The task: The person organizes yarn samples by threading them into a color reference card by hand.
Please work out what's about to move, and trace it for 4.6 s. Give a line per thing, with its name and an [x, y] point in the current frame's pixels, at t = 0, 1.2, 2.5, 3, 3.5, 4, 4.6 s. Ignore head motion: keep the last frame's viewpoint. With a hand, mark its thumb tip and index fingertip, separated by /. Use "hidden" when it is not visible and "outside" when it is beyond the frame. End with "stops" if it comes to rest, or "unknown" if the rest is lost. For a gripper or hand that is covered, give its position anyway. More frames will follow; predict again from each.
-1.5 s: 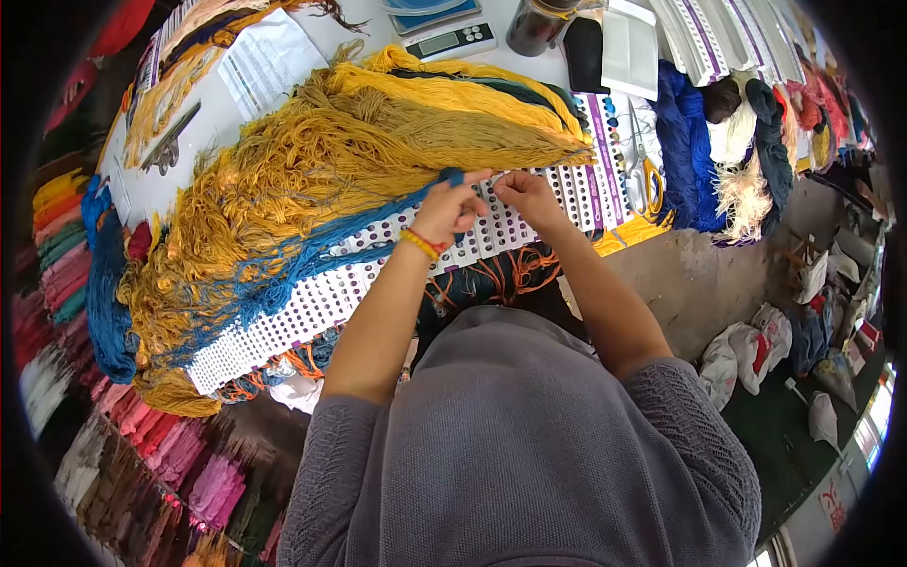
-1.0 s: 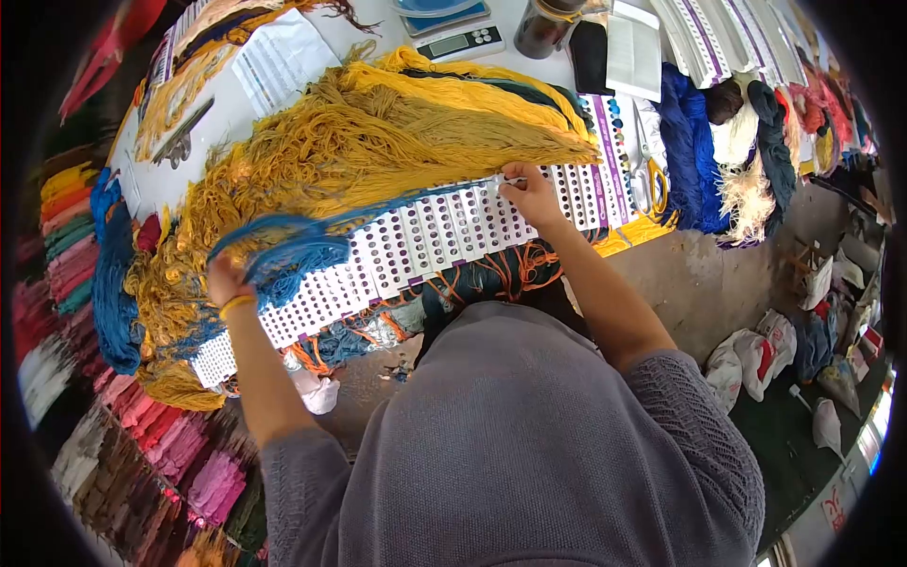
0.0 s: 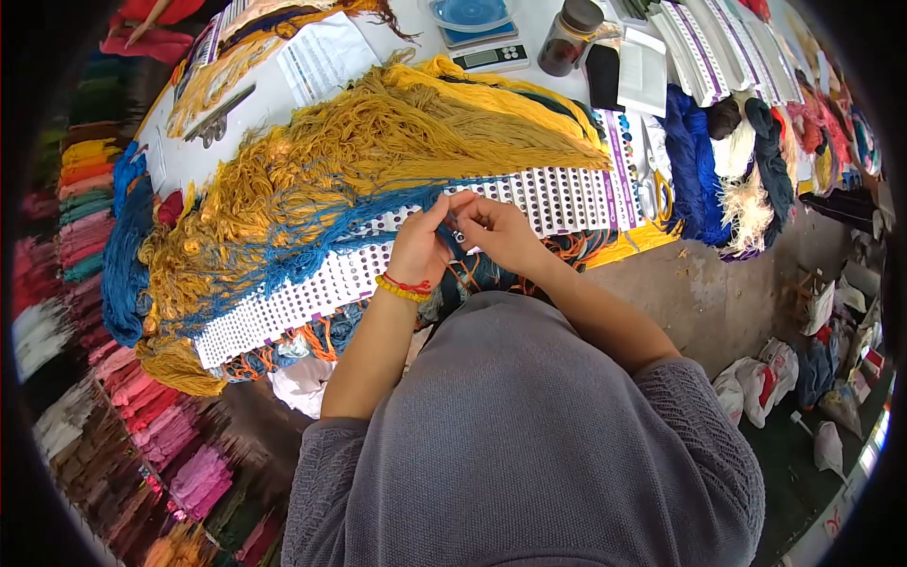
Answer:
thin bundle of teal-blue yarn strands: [361, 213] [351, 199] [391, 185] [371, 192] [356, 201] [370, 194] [319, 226]
left hand: [440, 196]/[468, 197] [437, 178]/[438, 185] [353, 168]/[353, 169] [449, 182]/[482, 185] [431, 197]/[457, 199] [453, 192]/[480, 193] [250, 228]/[252, 239]
right hand: [463, 224]/[462, 228] [627, 157]/[621, 154] [539, 182]/[542, 175] [466, 211]/[467, 215] [463, 219]/[463, 220] [475, 210]/[478, 209] [684, 144]/[677, 152]

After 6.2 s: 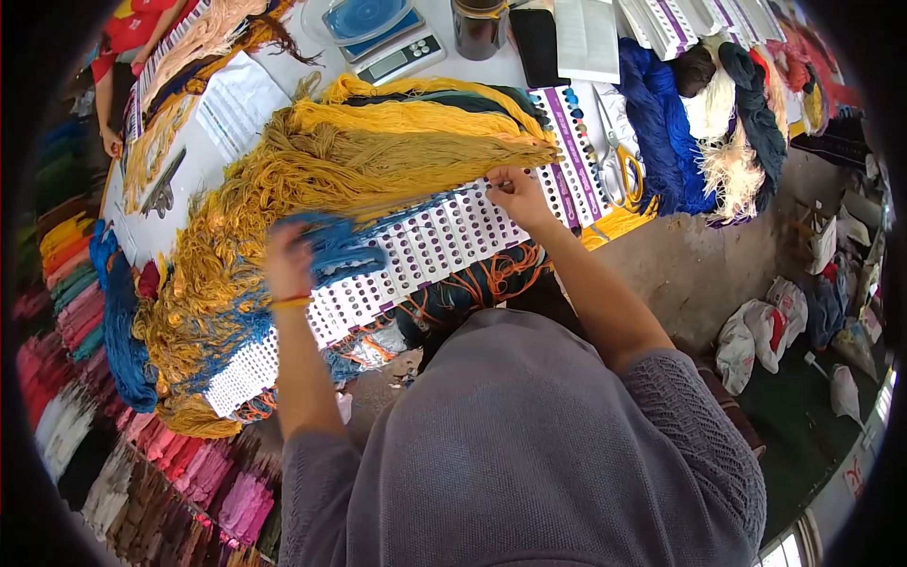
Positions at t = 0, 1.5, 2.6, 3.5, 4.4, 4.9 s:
thin bundle of teal-blue yarn strands: [329, 244] [285, 249] [364, 227] [329, 250] [324, 230] [382, 216]
left hand: [288, 235]/[294, 224] [381, 214]/[398, 218] [474, 181]/[488, 174] [421, 211]/[458, 202] [453, 191]/[465, 196] [486, 184]/[482, 185]
right hand: [488, 192]/[492, 177] [584, 139]/[581, 129] [501, 184]/[505, 182] [443, 235]/[444, 238] [557, 152]/[559, 145] [510, 175]/[513, 173]

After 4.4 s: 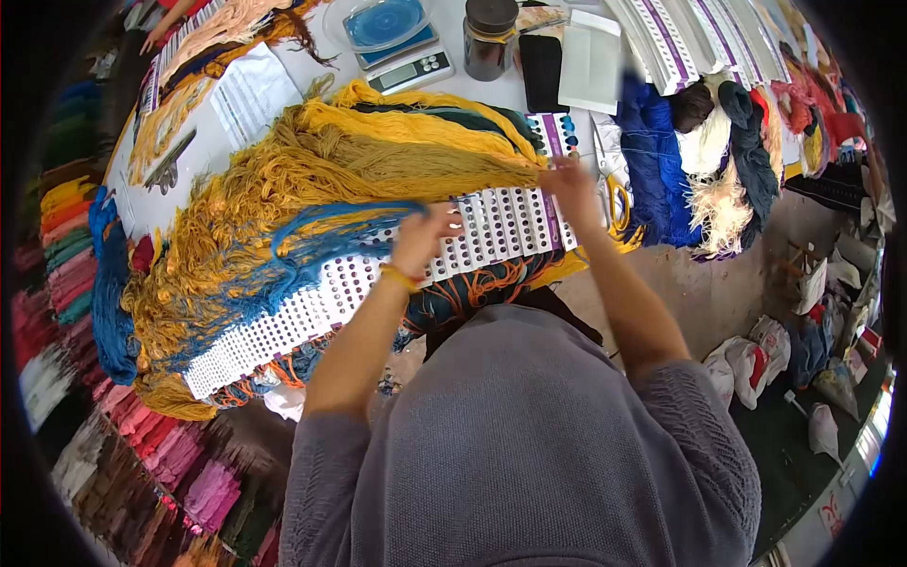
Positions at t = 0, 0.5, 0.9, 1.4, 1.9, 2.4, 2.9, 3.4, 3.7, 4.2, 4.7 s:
thin bundle of teal-blue yarn strands: [319, 227] [375, 220] [383, 218] [387, 217] [278, 259] [336, 244] [320, 254] [307, 227] [382, 220] [386, 216] [389, 225]
left hand: [443, 204]/[455, 209] [477, 201]/[473, 201] [491, 195]/[490, 197] [503, 203]/[504, 213] [286, 233]/[299, 226] [430, 215]/[463, 210] [362, 215]/[373, 221] [406, 195]/[416, 198] [496, 197]/[502, 202] [499, 194]/[501, 196] [371, 213]/[374, 215]
right hand: [547, 176]/[550, 169] [500, 194]/[503, 192] [500, 193]/[504, 191] [504, 198]/[502, 199] [487, 198]/[489, 195] [445, 238]/[447, 243] [507, 207]/[502, 211] [597, 161]/[595, 156] [517, 193]/[517, 191] stops

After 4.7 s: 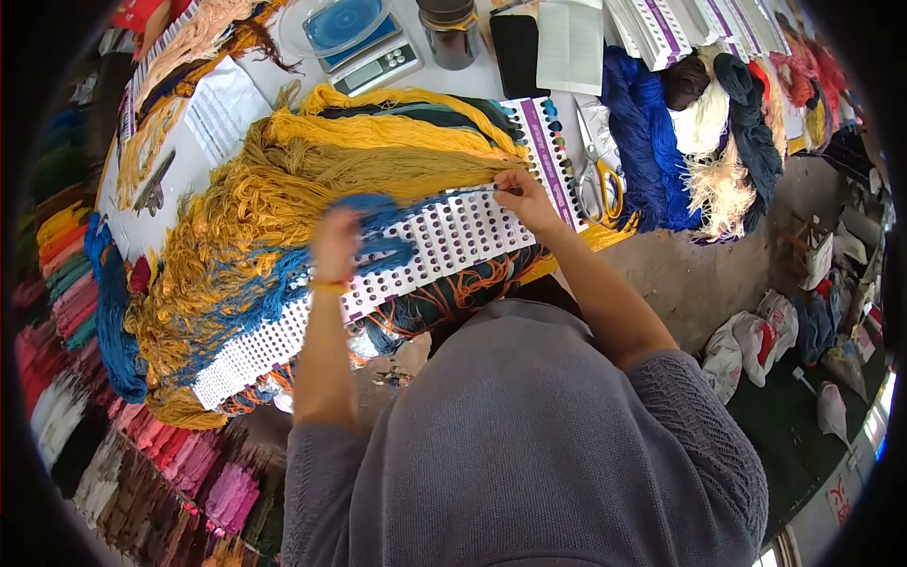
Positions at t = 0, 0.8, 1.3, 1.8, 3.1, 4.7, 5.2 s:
thin bundle of teal-blue yarn strands: [366, 234] [292, 261] [293, 256] [270, 255] [339, 244] [309, 226] [390, 215]
left hand: [346, 224]/[350, 225] [365, 234]/[407, 220] [338, 234]/[352, 239] [356, 211]/[371, 208] [420, 205]/[417, 200] [434, 201]/[447, 214] [510, 184]/[512, 186]
right hand: [496, 195]/[496, 182] [396, 255]/[399, 257] [424, 242]/[421, 245] [612, 140]/[612, 133] [511, 192]/[509, 179] [593, 146]/[588, 140] [526, 181]/[527, 176]

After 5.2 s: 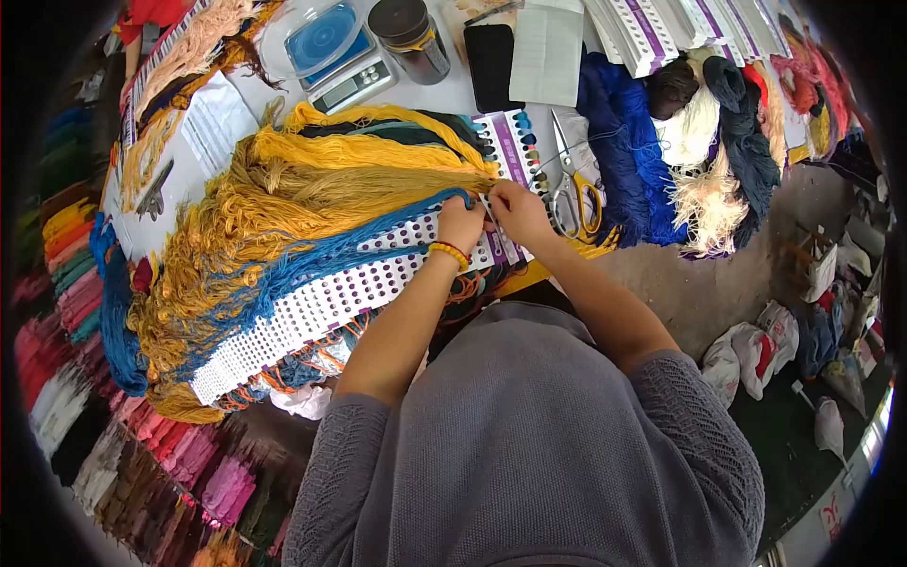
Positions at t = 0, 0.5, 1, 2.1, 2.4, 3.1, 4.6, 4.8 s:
thin bundle of teal-blue yarn strands: [361, 232] [353, 237] [282, 272] [304, 251] [302, 248] [299, 262] [390, 222] [375, 230]
left hand: [479, 201]/[482, 202] [474, 207]/[486, 203] [230, 280]/[234, 274] [376, 243]/[415, 229] [371, 240]/[412, 229] [235, 269]/[245, 253] [497, 192]/[495, 198] [489, 192]/[492, 196]
right hand: [494, 198]/[495, 192] [500, 204]/[500, 198] [492, 205]/[496, 193] [408, 266]/[409, 263] [407, 260]/[407, 259] [546, 163]/[550, 175] [512, 191]/[513, 187] [513, 195]/[515, 191]

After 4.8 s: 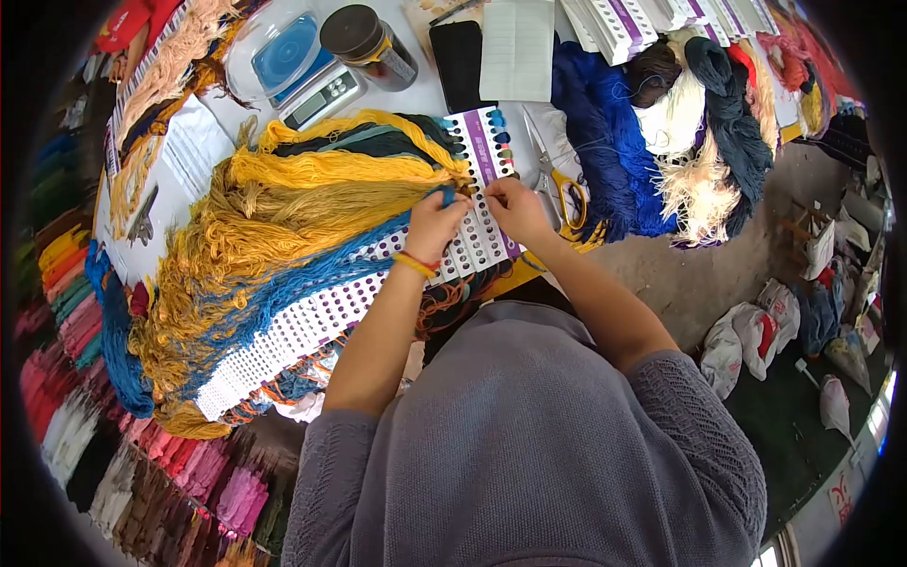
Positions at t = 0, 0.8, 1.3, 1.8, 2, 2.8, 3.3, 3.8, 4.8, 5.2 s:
thin bundle of teal-blue yarn strands: [351, 248] [252, 285] [164, 416] [243, 524] [276, 518] [251, 510] [199, 485] [173, 449] [171, 456] [170, 472]
large teal-blue yarn skein: [122, 349] [122, 349] [122, 349] [122, 349] [122, 349] [122, 349] [122, 349] [131, 351] [135, 374] [135, 427]
left hand: [463, 200]/[467, 203] [167, 310]/[173, 307] [129, 498]/[125, 487] outside [277, 552]/[277, 545] [236, 504]/[233, 501] [205, 476]/[208, 470] [144, 409]/[144, 415] [142, 436]/[141, 431] [141, 506]/[130, 489]
right hand: [490, 199]/[491, 194] [486, 199]/[490, 187] [308, 338]/[295, 328] [264, 369]/[246, 359] [249, 373]/[232, 363] [230, 495]/[226, 491] [193, 480]/[199, 484] [163, 442]/[168, 442] [163, 452]/[166, 450] [157, 471]/[160, 468]

